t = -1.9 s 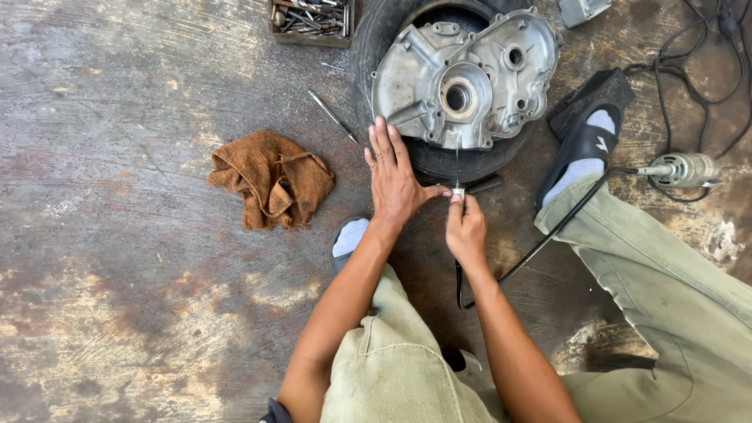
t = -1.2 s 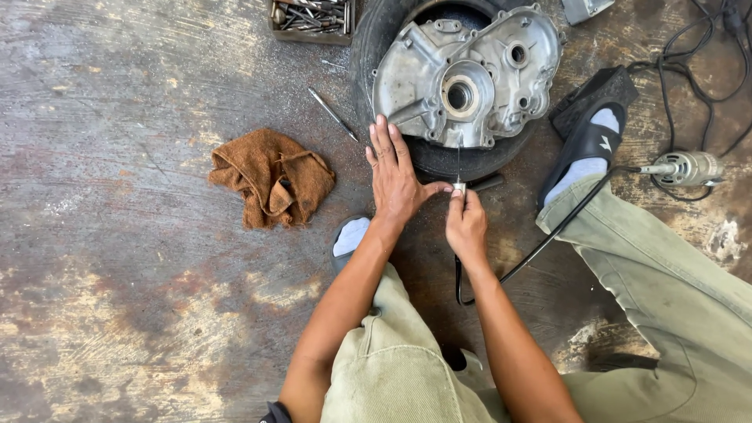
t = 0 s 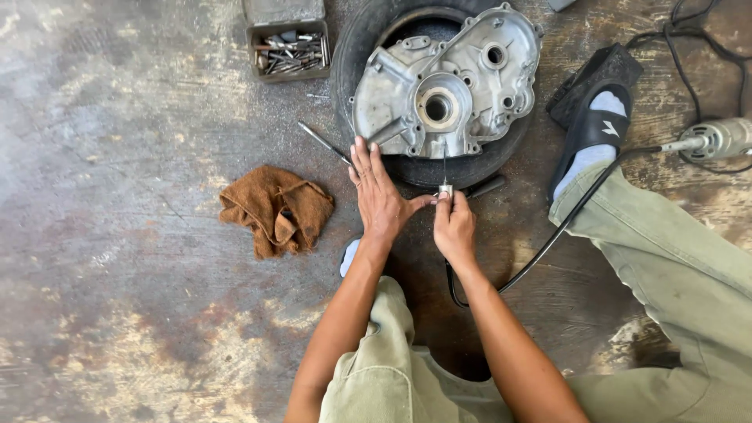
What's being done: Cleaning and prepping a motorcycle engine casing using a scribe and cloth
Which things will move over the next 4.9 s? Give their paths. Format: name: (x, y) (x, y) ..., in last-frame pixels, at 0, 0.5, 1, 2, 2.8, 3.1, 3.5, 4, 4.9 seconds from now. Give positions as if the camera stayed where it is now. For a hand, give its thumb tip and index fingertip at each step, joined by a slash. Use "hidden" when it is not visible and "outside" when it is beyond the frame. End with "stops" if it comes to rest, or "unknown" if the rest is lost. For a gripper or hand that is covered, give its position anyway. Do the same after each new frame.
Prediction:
silver rotary tool handpiece with flexible shaft: (445, 201) (439, 202) (433, 200) (434, 199) (427, 198) (430, 198) (429, 197) (425, 198) (480, 185)
left hand: (437, 203)/(372, 144) (431, 207)/(369, 142) (430, 206)/(370, 141) (430, 205)/(369, 139) (428, 204)/(368, 139) (425, 203)/(364, 139) (426, 202)/(365, 138) (425, 202)/(365, 137) (400, 179)/(389, 147)
right hand: (444, 195)/(439, 200) (438, 195)/(433, 201) (432, 199)/(426, 205) (433, 198)/(426, 203) (430, 197)/(423, 203) (429, 196)/(424, 202) (429, 194)/(421, 200) (426, 196)/(417, 202) (483, 181)/(467, 181)

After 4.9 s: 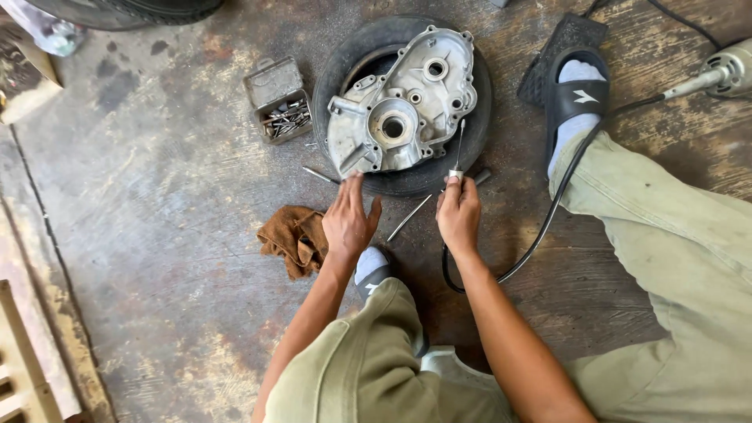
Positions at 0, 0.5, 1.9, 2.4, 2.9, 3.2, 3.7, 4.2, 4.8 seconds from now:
silver rotary tool handpiece with flexible shaft: (455, 184) (456, 185) (450, 185) (445, 187) (408, 207) (396, 216) (391, 217) stops
left hand: (380, 195)/(359, 170) (418, 199)/(395, 158) (412, 201)/(394, 199) (416, 198)/(396, 159) (349, 163)/(345, 160) (361, 162)/(339, 140) (391, 213)/(342, 155) (387, 208)/(343, 155) (382, 207)/(347, 157)
right hand: (454, 181)/(443, 183) (457, 181)/(445, 184) (450, 182)/(438, 184) (446, 183)/(434, 185) (409, 206)/(401, 208) (398, 214)/(389, 221) (395, 216)/(384, 225) (390, 216)/(379, 226) (387, 213)/(375, 224)

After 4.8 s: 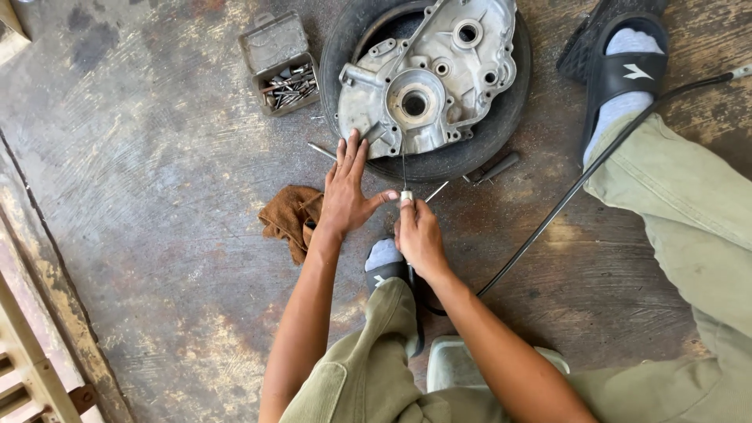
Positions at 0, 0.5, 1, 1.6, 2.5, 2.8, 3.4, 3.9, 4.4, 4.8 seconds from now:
right hand: (409, 203)/(396, 213) (404, 204)/(393, 217) (403, 198)/(393, 210) (401, 198)/(390, 208) (398, 202)/(386, 208) (396, 204)/(383, 212) stops

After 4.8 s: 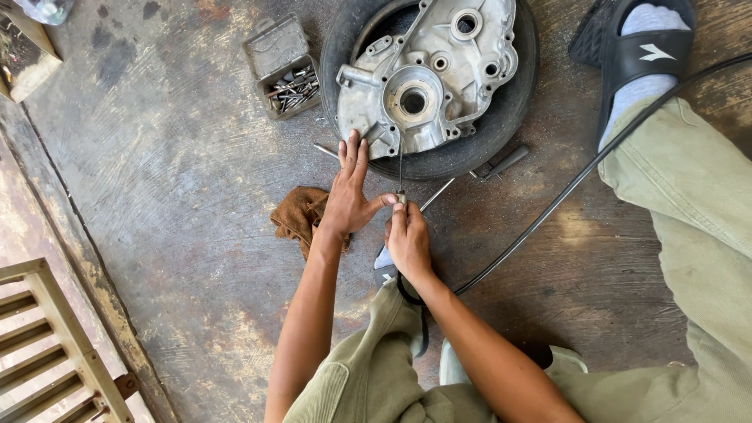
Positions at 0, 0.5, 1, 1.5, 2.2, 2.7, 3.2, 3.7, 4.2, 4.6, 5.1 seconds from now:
silver rotary tool handpiece with flexible shaft: (401, 207) (404, 201) (405, 205) (407, 207) (458, 129) (499, 116) (462, 61) (482, 125) (482, 131) (470, 138) (473, 135)
aluminium engine casing: (424, 78) (424, 78) (424, 78) (424, 78) (420, 73) (416, 86) (409, 94) (398, 94) stops
left hand: (402, 200)/(365, 139) (402, 197)/(365, 138) (402, 198)/(366, 138) (402, 198)/(364, 139) (411, 173)/(370, 135) (355, 147)/(354, 153) (351, 159)/(344, 115) (441, 182)/(355, 162) (442, 180)/(353, 162) stops
right hand: (400, 206)/(388, 214) (404, 201)/(393, 209) (404, 204)/(392, 221) (408, 206)/(396, 217) (452, 127)/(453, 124) (491, 126)/(484, 94) (456, 81)/(461, 40) (481, 141)/(465, 114) (475, 142)/(476, 123) (461, 147)/(472, 133) (463, 144)/(471, 126)

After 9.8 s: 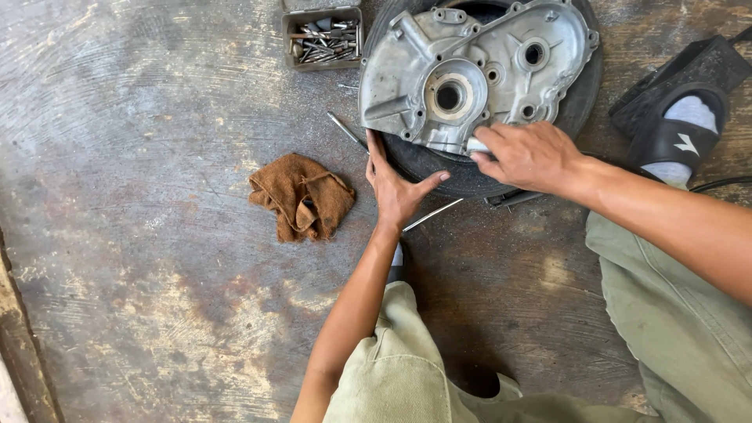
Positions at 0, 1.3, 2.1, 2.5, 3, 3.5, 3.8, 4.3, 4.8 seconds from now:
silver rotary tool handpiece with flexible shaft: (486, 146) (526, 142) (491, 130) (488, 169) (502, 172) (493, 190) (487, 187) (478, 181) (480, 179)
left hand: (450, 179)/(367, 133) (420, 176)/(418, 153) (446, 148)/(473, 135) (458, 148)/(476, 162) (472, 163)/(481, 183) (451, 182)/(367, 109) (455, 180)/(362, 111) (451, 180)/(359, 112) (451, 175)/(358, 111)
right hand: (477, 152)/(485, 139) (517, 146)/(522, 139) (477, 140)/(494, 103) (457, 217)/(463, 213) (487, 179)/(478, 139) (481, 189)/(478, 164) (474, 184)/(471, 158) (466, 179)/(461, 156) (466, 175)/(462, 151)

